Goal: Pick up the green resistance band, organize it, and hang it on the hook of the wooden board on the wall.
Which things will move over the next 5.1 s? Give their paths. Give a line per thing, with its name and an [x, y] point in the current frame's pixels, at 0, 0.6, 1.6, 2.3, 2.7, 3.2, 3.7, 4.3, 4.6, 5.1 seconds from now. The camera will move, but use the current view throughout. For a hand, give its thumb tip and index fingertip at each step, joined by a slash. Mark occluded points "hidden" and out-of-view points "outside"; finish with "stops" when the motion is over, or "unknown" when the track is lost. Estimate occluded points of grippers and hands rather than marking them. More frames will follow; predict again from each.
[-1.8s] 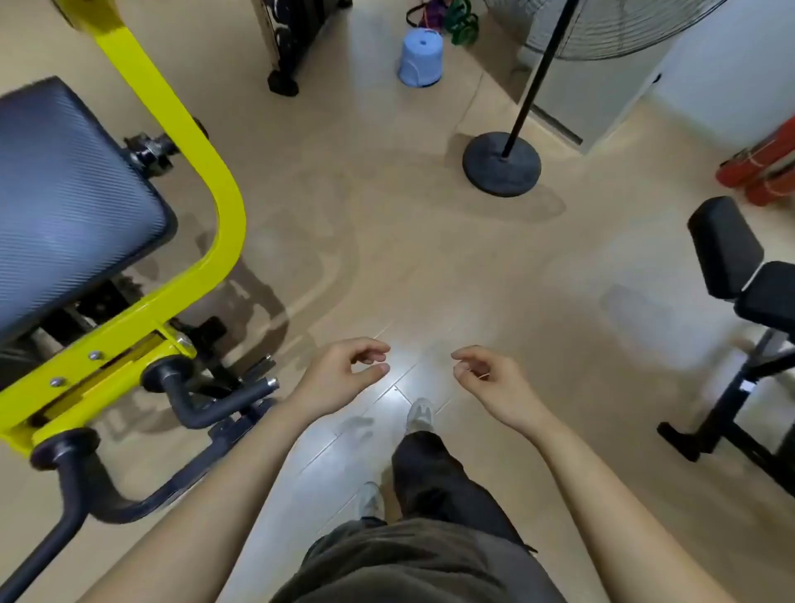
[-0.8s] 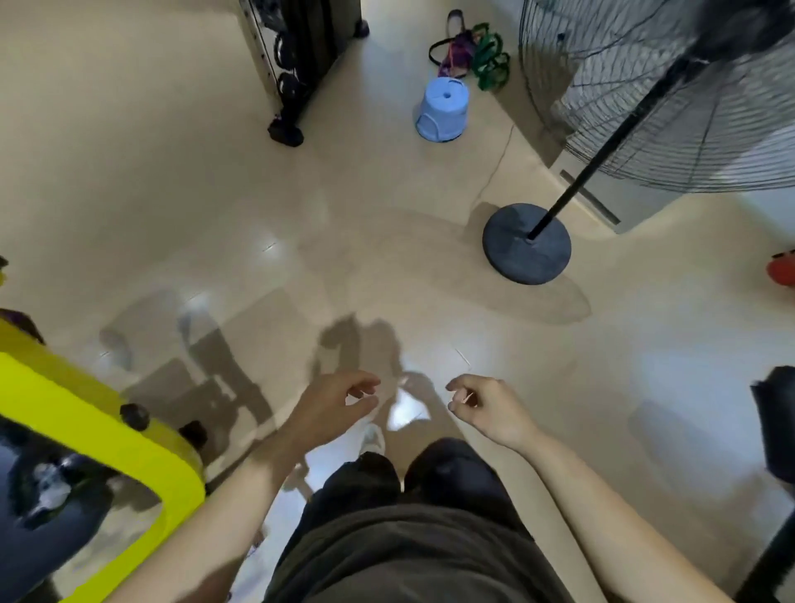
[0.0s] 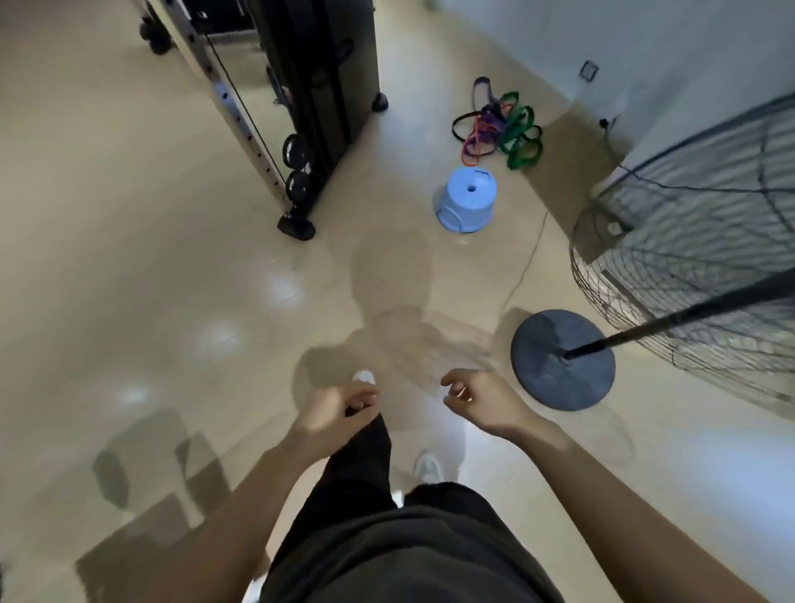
green resistance band: [519, 133] [519, 133] [519, 133] [519, 133] [519, 133] [521, 133] [526, 99] [513, 46] [529, 22] [509, 49]
left hand: [372, 412]/[378, 396] [376, 175]/[383, 170] outside outside [511, 72]/[513, 74] [512, 121]/[510, 119] [533, 69]/[532, 63] outside outside [529, 11]/[530, 12]
right hand: [446, 397]/[443, 386] [436, 191]/[434, 190] outside outside [536, 76]/[534, 77] [524, 115]/[525, 109] [533, 77]/[536, 72] [553, 2]/[552, 7] outside [538, 18]/[538, 24]

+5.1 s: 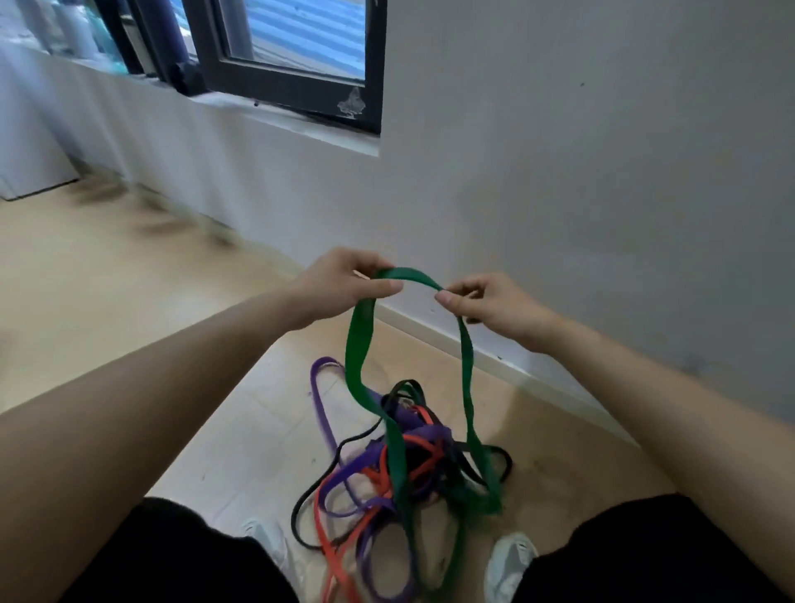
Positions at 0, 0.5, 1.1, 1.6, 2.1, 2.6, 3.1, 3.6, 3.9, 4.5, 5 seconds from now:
green resistance band: [373, 392] [481, 402] [467, 383] [435, 369] [430, 359] [478, 404] [449, 392] [485, 366] [488, 373] [461, 358] [442, 368]
left hand: [401, 280]/[402, 278] [414, 300]/[418, 320] [400, 298]/[395, 301] [400, 222]/[390, 232] [381, 191]/[384, 204] [429, 322]/[448, 269] [420, 275]/[409, 265] [386, 260]/[378, 247] [375, 299]/[370, 290] [405, 345]/[431, 290] [427, 330]/[428, 314]
right hand: [437, 292]/[437, 302] [453, 301]/[448, 328] [426, 300]/[426, 292] [388, 296]/[388, 277] [400, 286]/[389, 279] [421, 327]/[428, 343] [436, 357]/[422, 328] [445, 328]/[431, 318] [446, 336]/[445, 328] [433, 321]/[433, 306] [431, 358]/[425, 331]

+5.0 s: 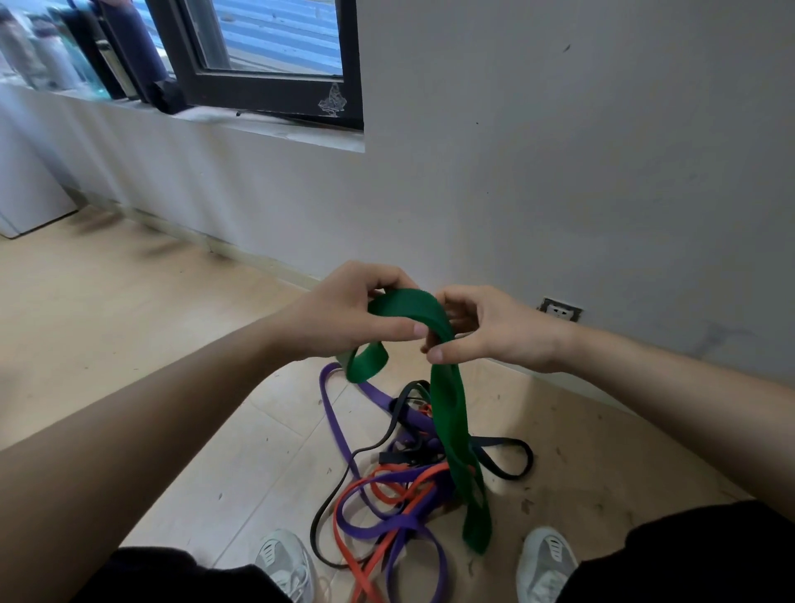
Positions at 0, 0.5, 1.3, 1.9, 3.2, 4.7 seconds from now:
green resistance band: [445, 367] [464, 334] [463, 298] [470, 235] [421, 281] [524, 312]
left hand: [423, 328]/[423, 311] [374, 300]/[378, 285] [451, 235]/[455, 231] [396, 295]/[400, 288] [387, 228]/[402, 229] [474, 292]/[473, 284]
right hand: [431, 357]/[423, 330] [440, 302]/[443, 278] [448, 344]/[443, 321] [481, 251]/[475, 230] [463, 311]/[443, 288] [497, 264]/[494, 249]

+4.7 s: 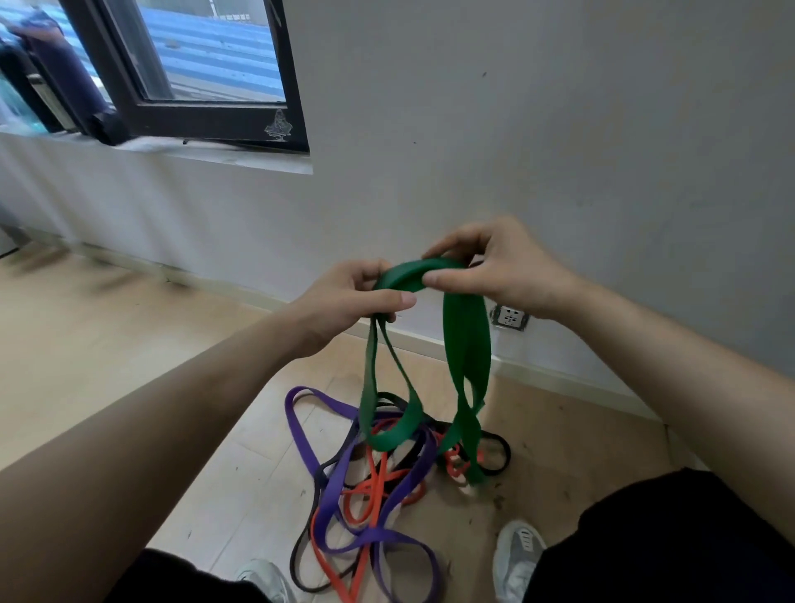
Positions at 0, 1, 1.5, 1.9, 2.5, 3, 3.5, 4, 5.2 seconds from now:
green resistance band: [457, 317] [406, 279] [428, 286] [402, 343] [390, 251] [398, 326] [388, 347] [378, 265] [363, 320]
left hand: [410, 303]/[410, 295] [327, 257]/[338, 252] [370, 265]/[373, 259] [385, 259]/[383, 259] [343, 296]/[343, 291] [384, 297]/[385, 279] [356, 283]/[355, 265] [350, 291]/[339, 279] [344, 265]/[346, 251]
right hand: [427, 276]/[425, 261] [415, 315]/[411, 310] [401, 240]/[403, 222] [398, 316]/[392, 284] [402, 270]/[399, 249] [401, 321]/[388, 291] [390, 311]/[369, 305] [390, 293]/[384, 255] [402, 271]/[377, 247]

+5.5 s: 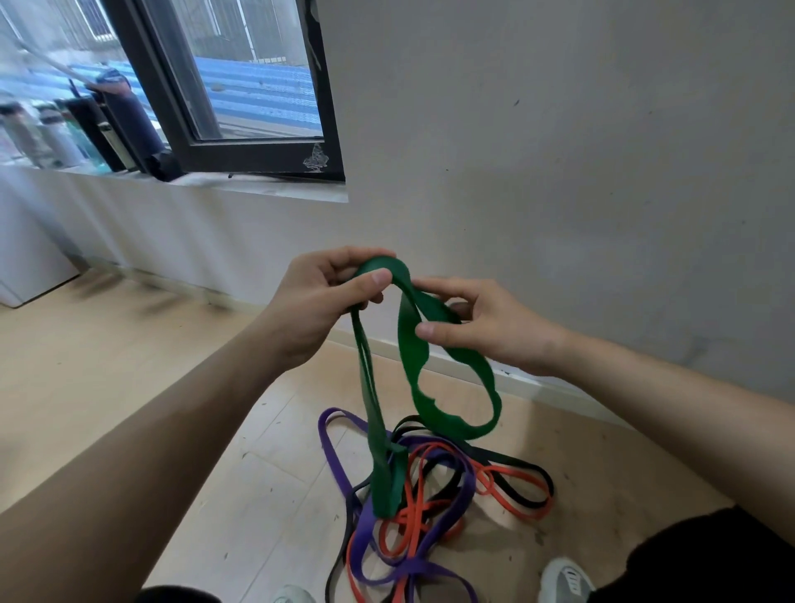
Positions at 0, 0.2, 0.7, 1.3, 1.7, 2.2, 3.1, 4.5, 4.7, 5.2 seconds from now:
green resistance band: [407, 336] [401, 350] [430, 361] [399, 379] [406, 356] [371, 338] [362, 293] [369, 351] [384, 363] [426, 280]
left hand: [388, 278]/[392, 259] [384, 276]/[398, 257] [383, 297]/[391, 268] [404, 286]/[409, 273] [381, 278]/[382, 257] [362, 236]/[365, 216] [310, 218]/[313, 194] [383, 290]/[384, 264] [402, 338]/[401, 303] [422, 322]/[408, 311]
right hand: [420, 325]/[404, 285] [416, 323]/[404, 292] [429, 314]/[415, 307] [425, 369]/[412, 355] [417, 336]/[415, 331] [431, 385]/[430, 368] [418, 337]/[418, 327] [385, 310]/[378, 294] [409, 283]/[400, 277] [518, 214]/[508, 216]

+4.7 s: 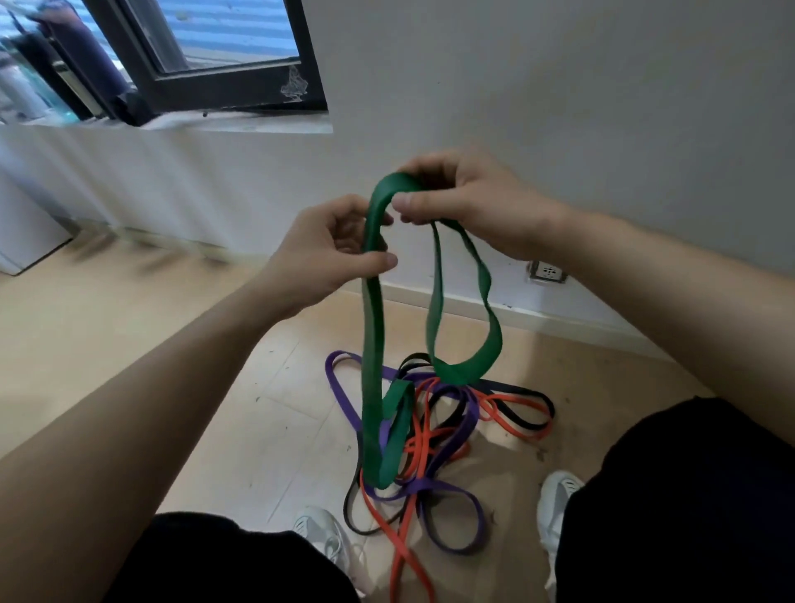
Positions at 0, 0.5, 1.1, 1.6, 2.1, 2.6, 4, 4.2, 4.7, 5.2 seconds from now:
green resistance band: [374, 292] [414, 201] [415, 280] [428, 257] [416, 269] [437, 281] [406, 245] [403, 251] [430, 239] [443, 302]
left hand: [392, 266]/[389, 229] [414, 249]/[399, 239] [464, 206]/[453, 189] [427, 245]/[417, 218] [421, 174]/[424, 147] [421, 152]/[412, 119] [346, 57]/[335, 49] [299, 63]/[293, 58] [278, 250]/[288, 230] [440, 303]/[436, 269]
right hand: [394, 202]/[384, 197] [513, 113]/[501, 117] [463, 229]/[455, 204] [453, 157]/[452, 136] [456, 235]/[447, 218] [417, 266]/[408, 234] [382, 278]/[375, 252] [389, 284]/[381, 258] [425, 260]/[425, 238] [435, 286]/[431, 235]

